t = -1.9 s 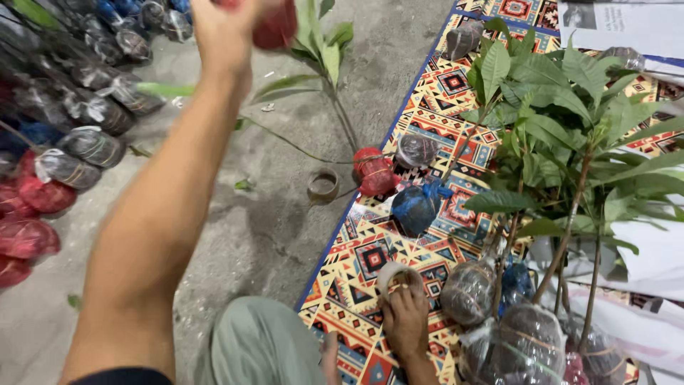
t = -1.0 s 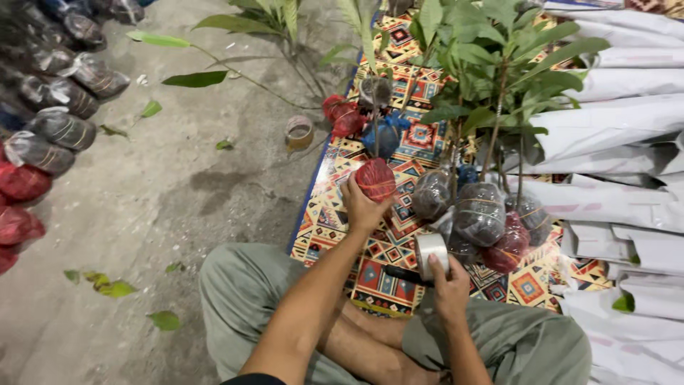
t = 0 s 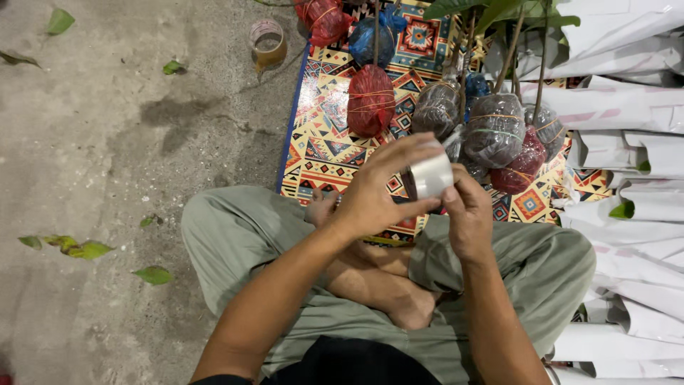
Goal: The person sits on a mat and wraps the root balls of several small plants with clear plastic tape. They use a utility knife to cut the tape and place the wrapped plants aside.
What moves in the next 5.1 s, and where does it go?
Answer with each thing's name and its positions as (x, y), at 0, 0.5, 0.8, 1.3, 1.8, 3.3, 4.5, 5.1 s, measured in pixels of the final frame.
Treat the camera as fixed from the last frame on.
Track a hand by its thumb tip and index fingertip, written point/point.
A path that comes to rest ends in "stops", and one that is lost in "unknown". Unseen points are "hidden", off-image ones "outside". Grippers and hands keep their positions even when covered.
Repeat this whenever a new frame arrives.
roll of clear tape: (430, 174) (419, 180) (433, 185) (439, 196) (435, 206) (438, 218) (440, 233) (446, 226)
left hand: (432, 203)/(435, 148) (407, 194)/(415, 148) (421, 228)/(423, 168) (428, 240)/(430, 181) (428, 247)/(428, 177) (430, 261)/(426, 185) (428, 284)/(432, 193) (436, 276)/(448, 221)
right hand: (445, 186)/(435, 188) (433, 218)/(430, 205) (435, 219)/(430, 207) (442, 231)/(437, 218) (434, 252)/(431, 234) (443, 256)/(443, 242) (442, 277)/(438, 266) (450, 275)/(441, 267)

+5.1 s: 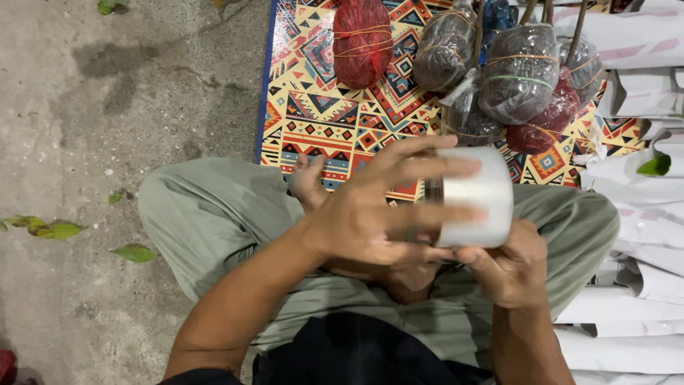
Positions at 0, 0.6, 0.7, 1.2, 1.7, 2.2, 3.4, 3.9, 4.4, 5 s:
roll of clear tape: (470, 197) (475, 203) (473, 203) (459, 219) (453, 209) (443, 215) (454, 231) (451, 231) (449, 232) (446, 249)
left hand: (446, 263)/(477, 210) (436, 241)/(465, 204) (432, 241)/(464, 188) (431, 276)/(453, 171) (435, 257)/(445, 215) (432, 213)/(453, 171) (445, 184)/(454, 179) (446, 252)/(469, 181) (450, 223)/(466, 195) (429, 262)/(445, 223)
right hand: (461, 250)/(453, 234) (480, 244)/(469, 232) (476, 246)/(464, 234) (444, 260)/(442, 246) (441, 257)/(449, 242) (447, 262)/(451, 244) (474, 274)/(466, 220) (472, 254)/(466, 224) (471, 249)/(459, 224) (470, 243)/(463, 238)

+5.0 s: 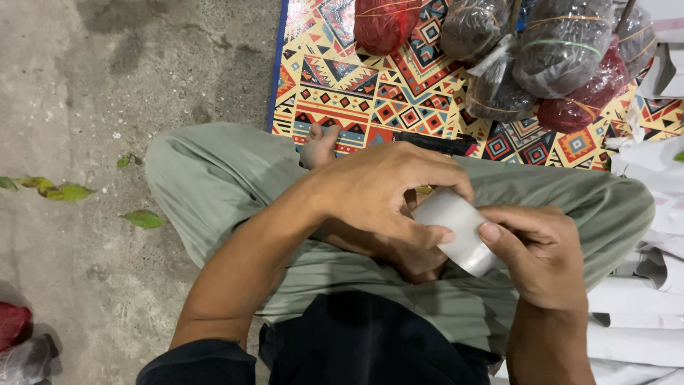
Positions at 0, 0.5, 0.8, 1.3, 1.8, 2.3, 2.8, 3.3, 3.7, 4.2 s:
roll of clear tape: (457, 231) (457, 232) (456, 236) (462, 244) (461, 252) (462, 252) (503, 227) (474, 189) (491, 179) (472, 164)
left hand: (443, 246)/(457, 205) (445, 248)/(441, 214) (438, 245)/(439, 216) (450, 254)/(437, 233) (441, 252)/(445, 246) (455, 249)/(439, 243) (486, 260)/(493, 236) (470, 136)/(473, 189) (468, 132)/(459, 181) (485, 177)/(493, 118)
right hand: (482, 225)/(473, 220) (481, 222)/(470, 220) (482, 219)/(470, 222) (503, 206)/(484, 233) (487, 207)/(476, 238) (486, 205)/(476, 234) (513, 174)/(509, 195) (496, 221)/(507, 194) (521, 180)/(487, 188) (486, 186)/(474, 151)

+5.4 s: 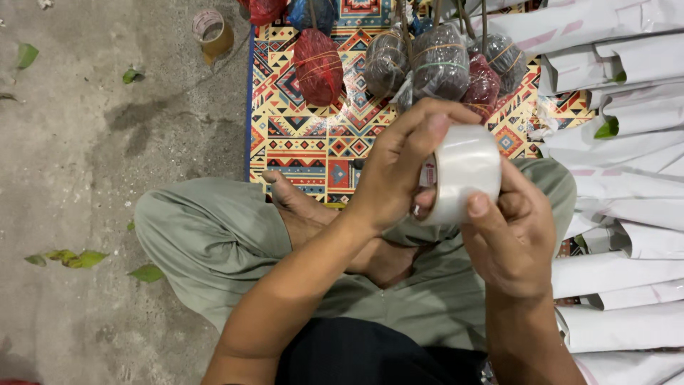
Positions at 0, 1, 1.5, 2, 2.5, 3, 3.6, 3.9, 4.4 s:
roll of clear tape: (461, 174) (464, 159) (466, 164) (459, 164) (435, 214) (429, 216) (447, 222) (450, 219) (441, 216)
left hand: (439, 120)/(467, 128) (429, 89)/(478, 111) (429, 94)/(478, 105) (415, 108)/(459, 95) (432, 199)/(431, 188) (417, 198)/(434, 194) (422, 216)/(435, 200) (410, 235)/(427, 193) (399, 222)/(405, 203)
right hand: (476, 187)/(456, 141) (509, 143)/(462, 128) (501, 163)/(463, 145) (523, 175)/(487, 168) (470, 183)/(455, 193) (462, 185)/(456, 198) (469, 188)/(455, 202) (472, 182)/(460, 199) (460, 174)/(449, 194)

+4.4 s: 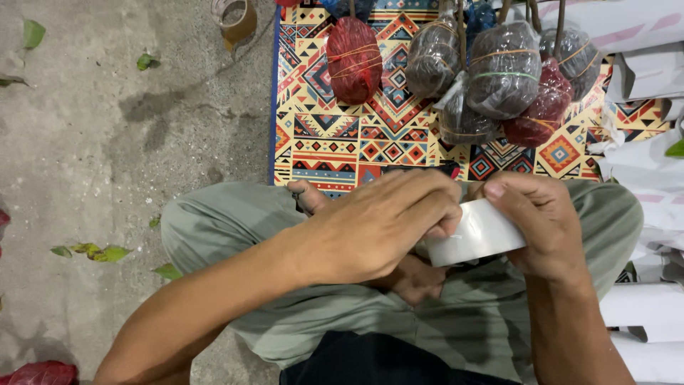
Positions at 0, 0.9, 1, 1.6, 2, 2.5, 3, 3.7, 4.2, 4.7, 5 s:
sapling with red-bagged root ball: (354, 60) (354, 60) (354, 60) (354, 60) (354, 60) (363, 60) (350, 118) (359, 123) (352, 153) (341, 144) (357, 152)
roll of clear tape: (476, 231) (403, 176) (388, 163) (346, 46) outside outside (366, 62) (388, 74) (365, 102) (358, 108) (381, 101)
left hand: (429, 237)/(439, 218) (368, 159)/(372, 148) (346, 145)/(348, 136) (286, 44)/(290, 39) outside outside/(319, 23) (338, 65)/(345, 79) (338, 77)/(322, 71) (326, 107)/(339, 130) (324, 110)/(322, 121) (324, 119)/(306, 105)
right hand: (498, 182)/(483, 203) (421, 143)/(403, 144) (405, 131)/(389, 134) (332, 53)/(357, 42) outside (341, 4)/outside (342, 69)/(373, 31) (358, 103)/(407, 46) (343, 122)/(379, 72) (347, 120)/(379, 71) (358, 119)/(388, 78)

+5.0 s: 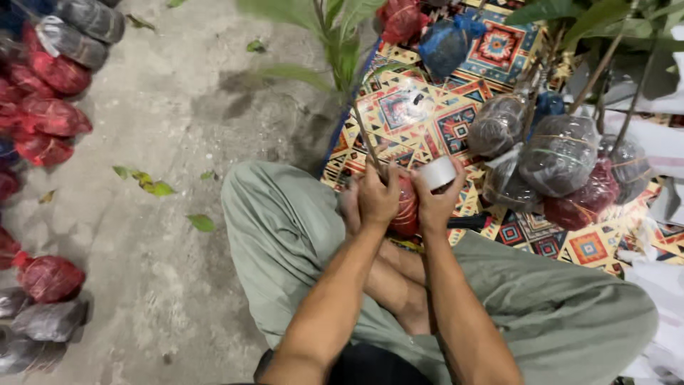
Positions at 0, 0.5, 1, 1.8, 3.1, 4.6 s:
sapling with red-bagged root ball: (398, 203) (396, 207) (412, 185) (442, 100) (502, 101) (489, 103)
roll of clear tape: (437, 174) (441, 184) (472, 170) (543, 119) (622, 82) (605, 126)
left hand: (393, 164)/(383, 149) (400, 172)/(394, 174) (414, 165)/(411, 160) (461, 107)/(443, 69) (520, 100)/(510, 47) (499, 98)/(479, 74)
right hand: (414, 178)/(450, 161) (418, 180)/(456, 172) (436, 175)/(498, 169) (477, 131)/(604, 109) (571, 93)/(674, 62) (534, 112)/(663, 137)

